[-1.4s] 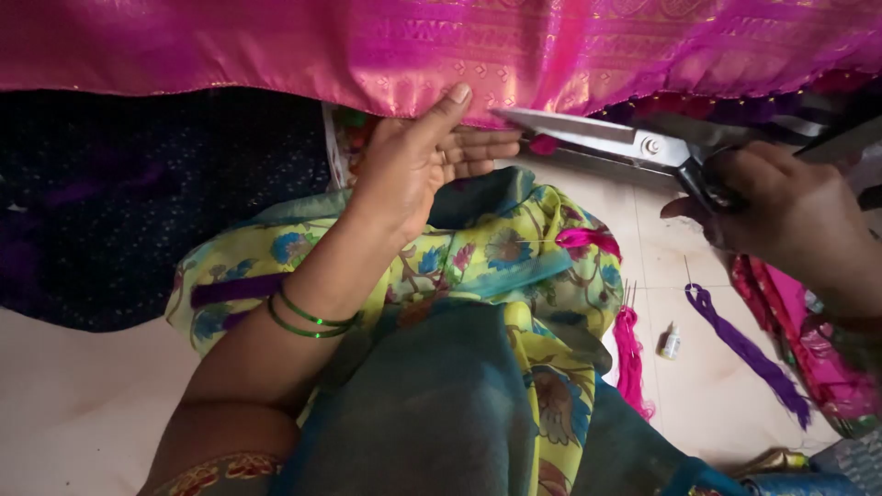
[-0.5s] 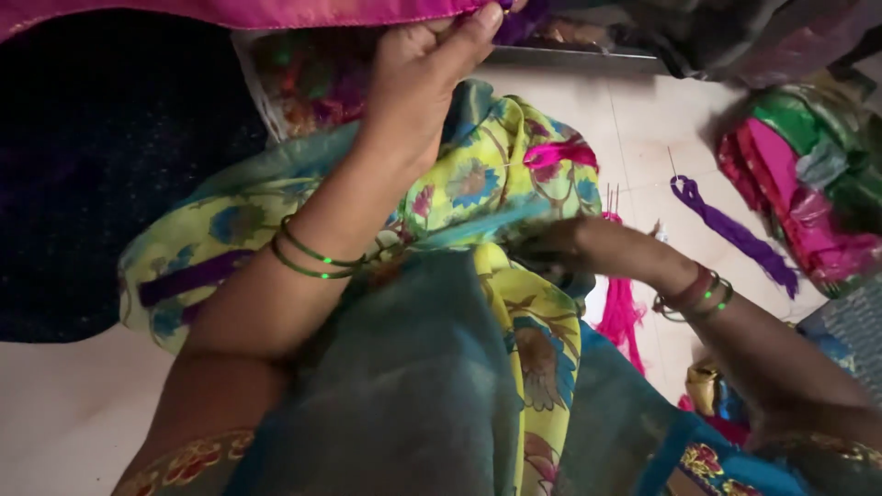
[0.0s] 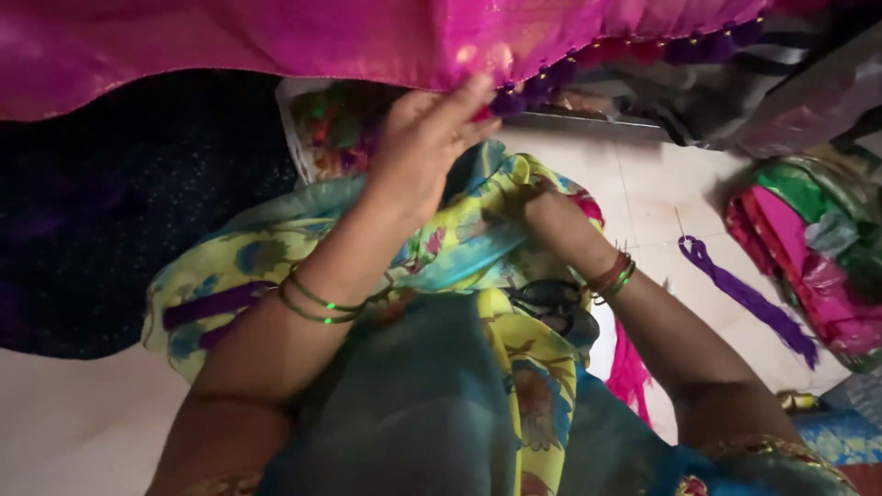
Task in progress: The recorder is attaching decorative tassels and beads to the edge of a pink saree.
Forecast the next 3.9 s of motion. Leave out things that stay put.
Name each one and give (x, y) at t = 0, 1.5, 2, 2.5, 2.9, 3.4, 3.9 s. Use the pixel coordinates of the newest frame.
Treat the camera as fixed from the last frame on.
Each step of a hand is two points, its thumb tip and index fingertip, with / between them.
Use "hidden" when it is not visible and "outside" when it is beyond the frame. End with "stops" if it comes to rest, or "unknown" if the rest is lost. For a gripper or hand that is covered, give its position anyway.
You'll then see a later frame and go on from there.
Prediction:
pink silk saree: (413, 39) (408, 37) (394, 33) (378, 28) (387, 59) (402, 34) (427, 40)
pink thread skein with needle: (584, 205) (459, 156) (424, 189) (430, 168) (445, 164) (465, 117) (622, 91)
left hand: (473, 84)/(484, 103) (459, 121)/(466, 120) (477, 129)/(486, 121) (479, 107)/(494, 111) (468, 114)/(491, 101) (465, 82)/(503, 90) (494, 132)/(501, 129)
right hand: (527, 231)/(531, 224) (486, 122)/(484, 121) (539, 138)/(558, 146) (484, 112)/(496, 125) (545, 70)/(567, 65) outside unknown

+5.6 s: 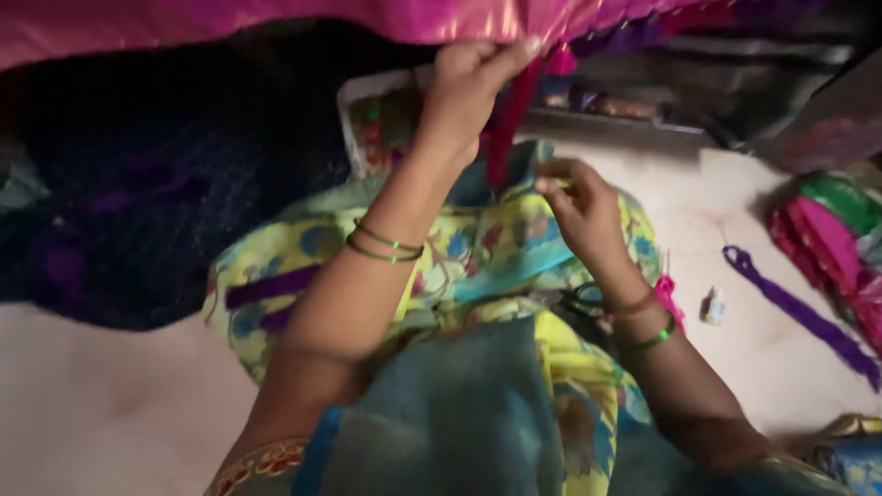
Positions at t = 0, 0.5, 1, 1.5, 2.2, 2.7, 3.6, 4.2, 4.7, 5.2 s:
light blue comb: (513, 273) (491, 275) (591, 117) (661, 69) (649, 76) (512, 307) (568, 240) stops
pink silk saree: (455, 17) (354, 20) (240, 25) (110, 30) outside outside outside outside outside outside
pink thread skein with needle: (510, 117) (508, 90) (506, 64) (515, 114) (513, 121) (527, 106) (521, 104) (525, 110) (519, 123) (531, 125)
right hand: (540, 181)/(542, 171) (519, 259)/(497, 241) (582, 113)/(563, 90) (623, 74)/(605, 45) (610, 85)/(594, 54) (520, 282)/(504, 265) (532, 84)/(532, 104) (564, 47)/(541, 52) outside outside

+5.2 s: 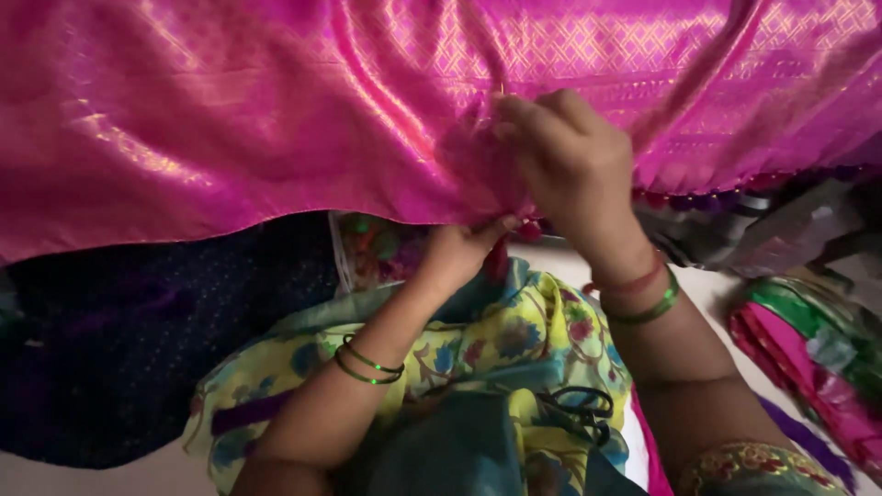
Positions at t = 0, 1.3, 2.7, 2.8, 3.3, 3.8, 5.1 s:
pink silk saree: (434, 107) (438, 203) (437, 186) (438, 185) (442, 192) (467, 191) (540, 183)
pink thread skein with needle: (496, 259) hidden (478, 302) (478, 301) (477, 307) hidden (539, 270)
needle with gold thread: (500, 91) (541, 250) (476, 221) (478, 221) (471, 248) (551, 225) (701, 286)
left hand: (513, 219)/(510, 199) (494, 242)/(480, 230) (484, 237)/(480, 225) (485, 241)/(484, 227) (477, 242)/(472, 225) (496, 241)/(489, 223) (503, 278)/(504, 284)
right hand: (522, 130)/(508, 107) (563, 247)/(564, 242) (476, 229)/(477, 221) (478, 233)/(481, 230) (482, 249)/(485, 226) (563, 237)/(567, 232) (727, 274)/(719, 278)

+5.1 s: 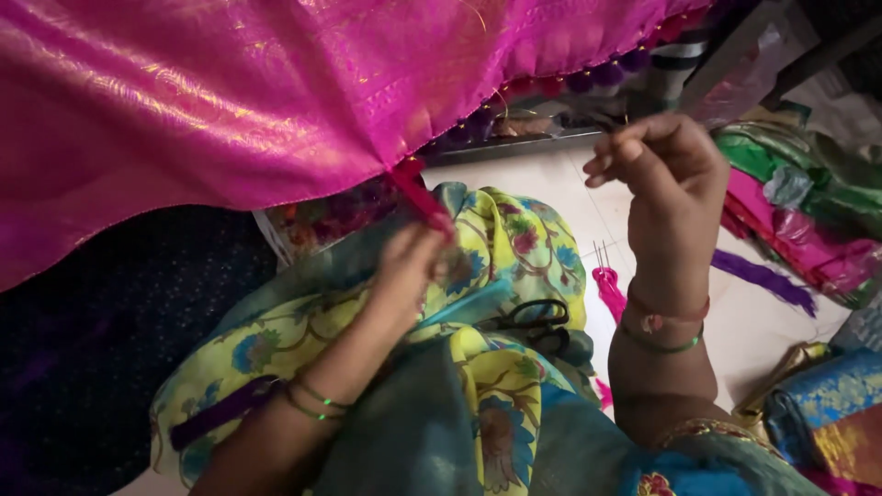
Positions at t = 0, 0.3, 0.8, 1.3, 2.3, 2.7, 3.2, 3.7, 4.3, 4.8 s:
pink thread skein with needle: (422, 200) (320, 207) stops
needle with gold thread: (590, 165) (576, 194) (554, 240) (504, 233) (403, 219) (436, 224) (413, 226) (418, 224) hidden hidden
left hand: (423, 214)/(430, 220) (422, 213)/(383, 176) (494, 150)/(531, 138) (437, 191)/(462, 213) (331, 172)/(406, 166) (322, 170)/(401, 171) (364, 199)/(387, 200) (380, 209)/(380, 190) (356, 343)/(363, 334) (348, 332)/(374, 328)
right hand: (627, 142)/(622, 149) (613, 182)/(610, 176) (581, 221)/(576, 220) (752, 233)/(742, 242) (441, 262)/(406, 221) (462, 248)/(438, 199) (428, 234)/(439, 215) (435, 244)/(440, 212) (526, 319)/(517, 303) unknown

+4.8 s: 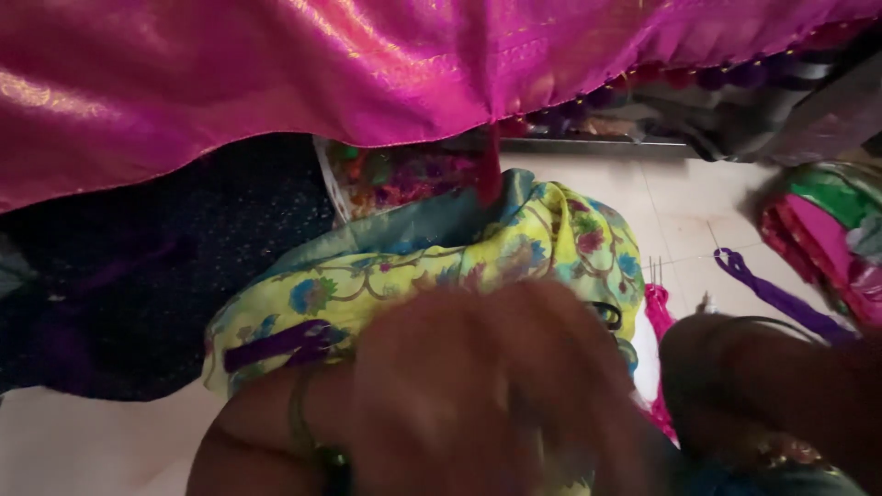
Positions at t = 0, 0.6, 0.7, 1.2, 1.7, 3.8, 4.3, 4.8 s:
pink silk saree: (434, 66) (416, 68) (419, 67) (436, 68) (423, 68) (419, 81) (437, 82) (432, 85)
pink thread skein with needle: (489, 168) (464, 174) (467, 175) (479, 184) (449, 170) (476, 190) (482, 188) (480, 196)
left hand: (488, 274)/(501, 280) (475, 134)/(474, 124) (476, 147)/(476, 139) (485, 132)/(488, 136) (471, 167)/(462, 153) (481, 144)/(482, 131) (503, 150)/(502, 134) (496, 155)/(498, 145)

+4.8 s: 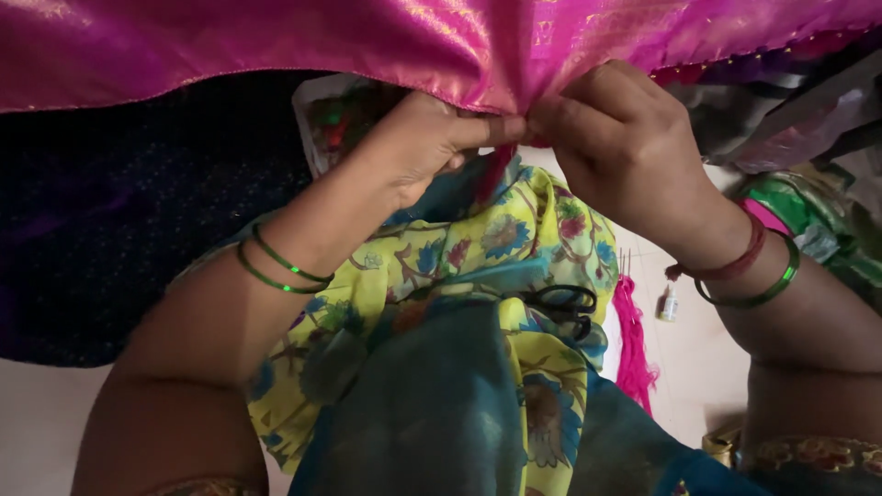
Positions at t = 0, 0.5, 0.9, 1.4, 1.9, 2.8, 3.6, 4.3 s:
pink silk saree: (455, 47) (449, 45) (388, 15) (384, 14) (463, 25) (465, 32) (474, 25) (460, 37)
pink thread skein with needle: (493, 172) (477, 176) (479, 158) (481, 132) (476, 179) (479, 173) (486, 166) (494, 164)
needle with gold thread: (529, 125) (531, 119) (527, 122) (523, 127) (520, 130) (524, 113) (538, 106) (517, 105)
left hand: (518, 130)/(519, 119) (513, 126)/(518, 107) (502, 125)/(504, 126) (511, 112)/(501, 109) (496, 124)/(499, 119) (490, 125)/(493, 117) (513, 115)/(512, 109) (501, 100)/(489, 115)
right hand: (555, 124)/(535, 114) (565, 122)/(540, 108) (501, 117)/(477, 94) (502, 63)/(495, 53) (570, 174)/(544, 159) (565, 118)/(538, 101) (550, 92)/(554, 84) (522, 104)/(518, 107)

